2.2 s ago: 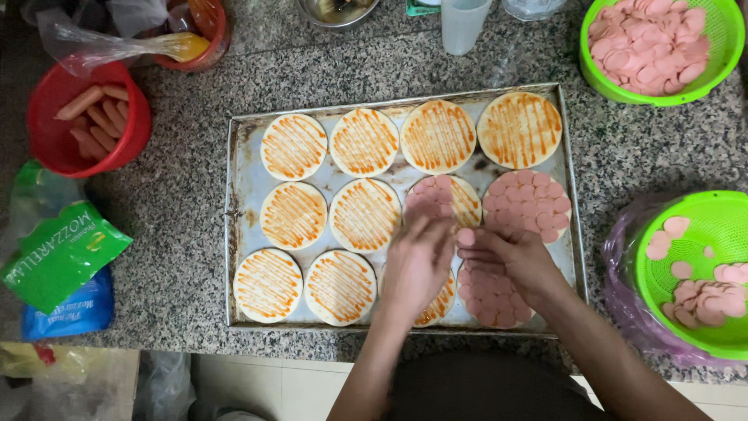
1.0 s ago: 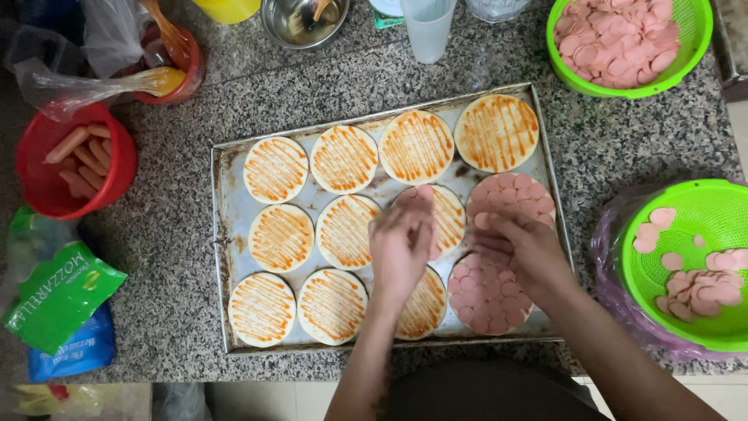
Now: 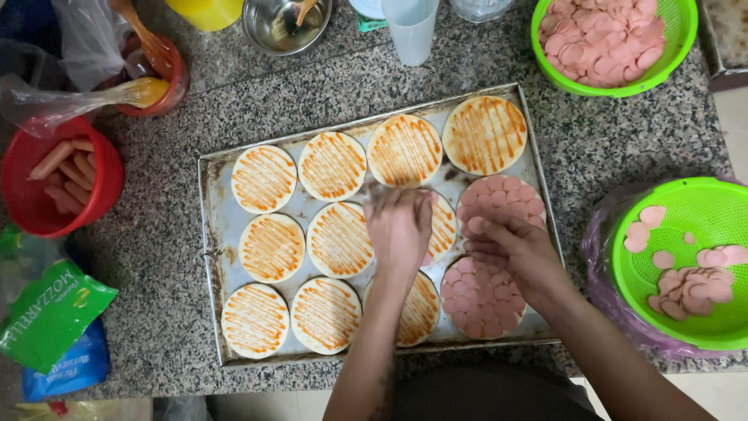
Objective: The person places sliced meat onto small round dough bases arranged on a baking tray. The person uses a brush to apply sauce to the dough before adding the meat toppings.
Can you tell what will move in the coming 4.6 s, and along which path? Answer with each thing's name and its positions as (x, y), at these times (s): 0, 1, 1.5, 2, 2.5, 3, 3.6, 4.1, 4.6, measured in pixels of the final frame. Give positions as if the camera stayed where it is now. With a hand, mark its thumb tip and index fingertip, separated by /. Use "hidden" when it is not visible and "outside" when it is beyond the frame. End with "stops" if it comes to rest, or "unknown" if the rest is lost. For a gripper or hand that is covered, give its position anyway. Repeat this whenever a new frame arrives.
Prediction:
stack of pink meat slices: hidden hidden hidden hidden (676, 243) (548, 239) (480, 243) (474, 248) (494, 237)
left hand: (432, 196)/(426, 202) (439, 206)/(432, 208) (427, 231)/(422, 236) (447, 263)/(437, 275) (449, 267)/(447, 274) (519, 267)/(528, 257) (466, 246)/(464, 245) (450, 243)/(452, 245) (449, 225)/(446, 222)
right hand: (480, 222)/(477, 221) (476, 226)/(468, 224) (653, 196)/(641, 190) (624, 255)/(633, 216) (660, 238)/(668, 231) (566, 225)/(535, 220) (489, 239)/(472, 236) (472, 245)/(463, 239) (491, 237)/(482, 233)

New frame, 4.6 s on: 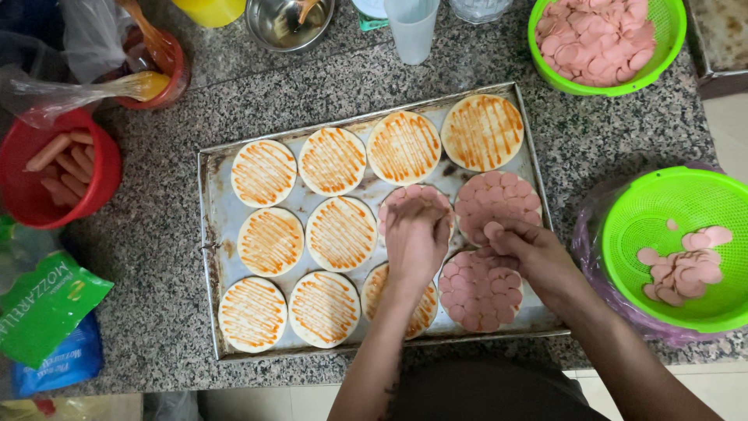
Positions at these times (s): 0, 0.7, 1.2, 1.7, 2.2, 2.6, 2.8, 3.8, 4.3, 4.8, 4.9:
stack of pink meat slices: (493, 232) (477, 231) (487, 239) (488, 238) (480, 243) (473, 244) (483, 232) (472, 249) (482, 246) (482, 236) (479, 237)
left hand: (449, 221)/(446, 217) (447, 216)/(440, 219) (422, 226)/(420, 224) (439, 232)/(432, 233) (473, 247)/(470, 239) (462, 254)/(458, 252) (413, 241)/(406, 244) (460, 247)/(452, 240) (430, 210)/(432, 206) (422, 197)/(418, 199) (430, 208)/(426, 210)
right hand: (491, 232)/(481, 228) (479, 233)/(472, 230) (482, 237)/(479, 239) (484, 238)/(486, 238) (471, 232)/(467, 233) (465, 235)/(465, 238) (485, 220)/(482, 230) (468, 247)/(464, 238) (472, 237)/(462, 233) (488, 225)/(478, 227) (482, 228)/(473, 222)

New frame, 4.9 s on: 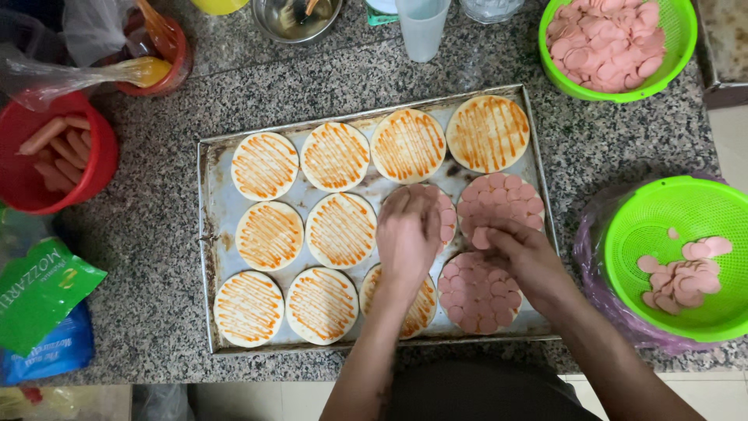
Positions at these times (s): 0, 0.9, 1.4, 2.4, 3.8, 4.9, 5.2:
stack of pink meat slices: (482, 239) (483, 233) (482, 235) (476, 246) (453, 292) (445, 282) (441, 284)
left hand: (434, 208)/(430, 210) (431, 226)/(437, 218) (433, 220)/(427, 224) (463, 251)/(462, 247) (442, 301)/(441, 299) (393, 275)/(389, 276) (393, 274)/(387, 276)
right hand: (485, 231)/(476, 224) (480, 233)/(477, 229) (479, 231)/(473, 226) (472, 232)/(468, 240) (453, 291)/(444, 277) (441, 281)/(441, 274) (437, 288)/(440, 278)

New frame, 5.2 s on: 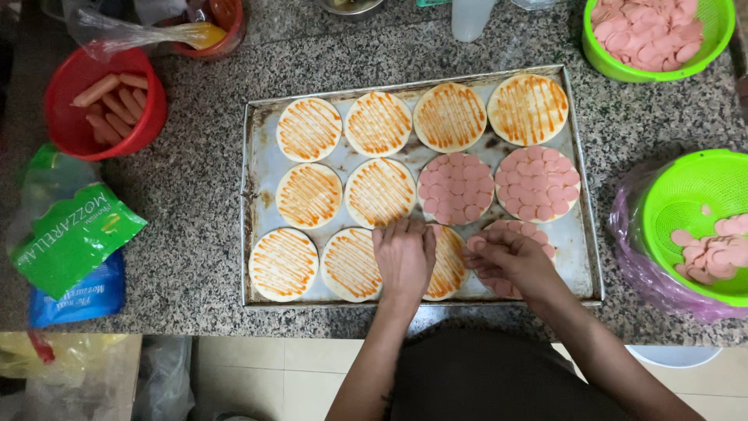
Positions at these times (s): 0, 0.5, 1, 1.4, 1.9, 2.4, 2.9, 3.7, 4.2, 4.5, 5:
stack of pink meat slices: (476, 244) (471, 248) (472, 254) (486, 235) (483, 239) (457, 260) (470, 256) hidden hidden hidden hidden
left hand: (432, 229)/(424, 232) (466, 248)/(464, 245) (466, 255)/(464, 253) (442, 249)/(440, 246) (432, 246)/(425, 248) (450, 259)/(446, 257) (436, 261)/(432, 259) (439, 260)/(432, 264) (435, 259)/(427, 262) (436, 253)/(427, 256) (474, 275)/(463, 285)
right hand: (473, 246)/(474, 240) (471, 240)/(465, 243) (468, 237)/(467, 242) (485, 228)/(484, 232) (483, 236)/(481, 236) (455, 263)/(452, 249) (473, 246)/(465, 242) (477, 242)/(470, 240) (478, 243)/(470, 241) (523, 218)/(513, 218) (735, 257)/outside

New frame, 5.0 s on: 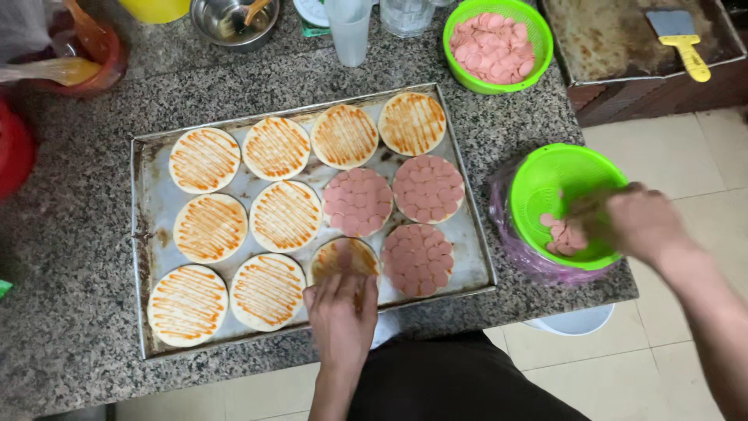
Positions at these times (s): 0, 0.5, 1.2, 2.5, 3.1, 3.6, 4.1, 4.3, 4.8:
stack of pink meat slices: hidden (571, 235) (462, 264) (383, 279) (374, 287) (381, 287) (367, 286) (362, 280) (359, 258)
left hand: (372, 278)/(365, 291) (443, 313)/(436, 314) (471, 283)/(470, 274) (341, 288)/(334, 295) (327, 294)/(326, 294) (344, 302)/(339, 305) (347, 293)/(345, 290) (346, 288)/(344, 278) (303, 257)/(302, 258)
right hand: (584, 227)/(591, 203) (567, 246)/(568, 233) (463, 259)/(451, 259) (389, 280)/(386, 277) (369, 285)/(363, 279) (379, 286)/(373, 273) (364, 286)/(360, 279) (357, 282)/(353, 275) (359, 255)/(355, 252)

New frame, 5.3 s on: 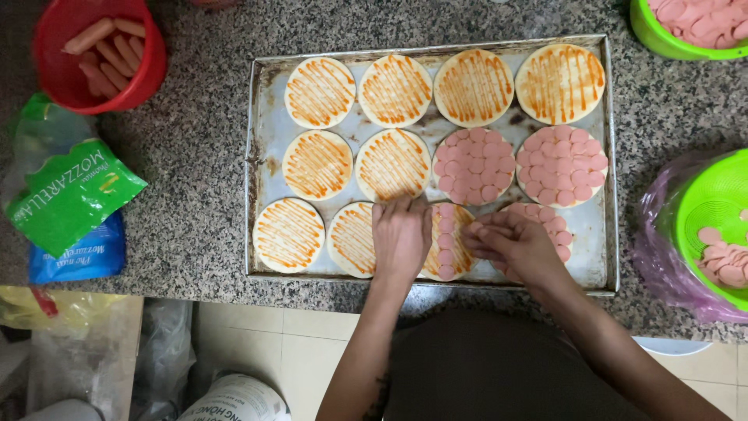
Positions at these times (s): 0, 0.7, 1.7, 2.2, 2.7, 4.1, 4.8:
stack of pink meat slices: hidden hidden hidden hidden hidden outside (534, 247)
left hand: (434, 210)/(425, 211) (458, 236)/(453, 231) (421, 217)/(414, 217) (456, 244)/(452, 226) (603, 307)/(624, 300) outside (545, 265)/(544, 261)
right hand: (475, 232)/(473, 218) (471, 229)/(462, 229) (472, 230)/(460, 228) (490, 207)/(473, 208) (699, 211)/(660, 200) outside/(740, 233) (531, 232)/(509, 230)

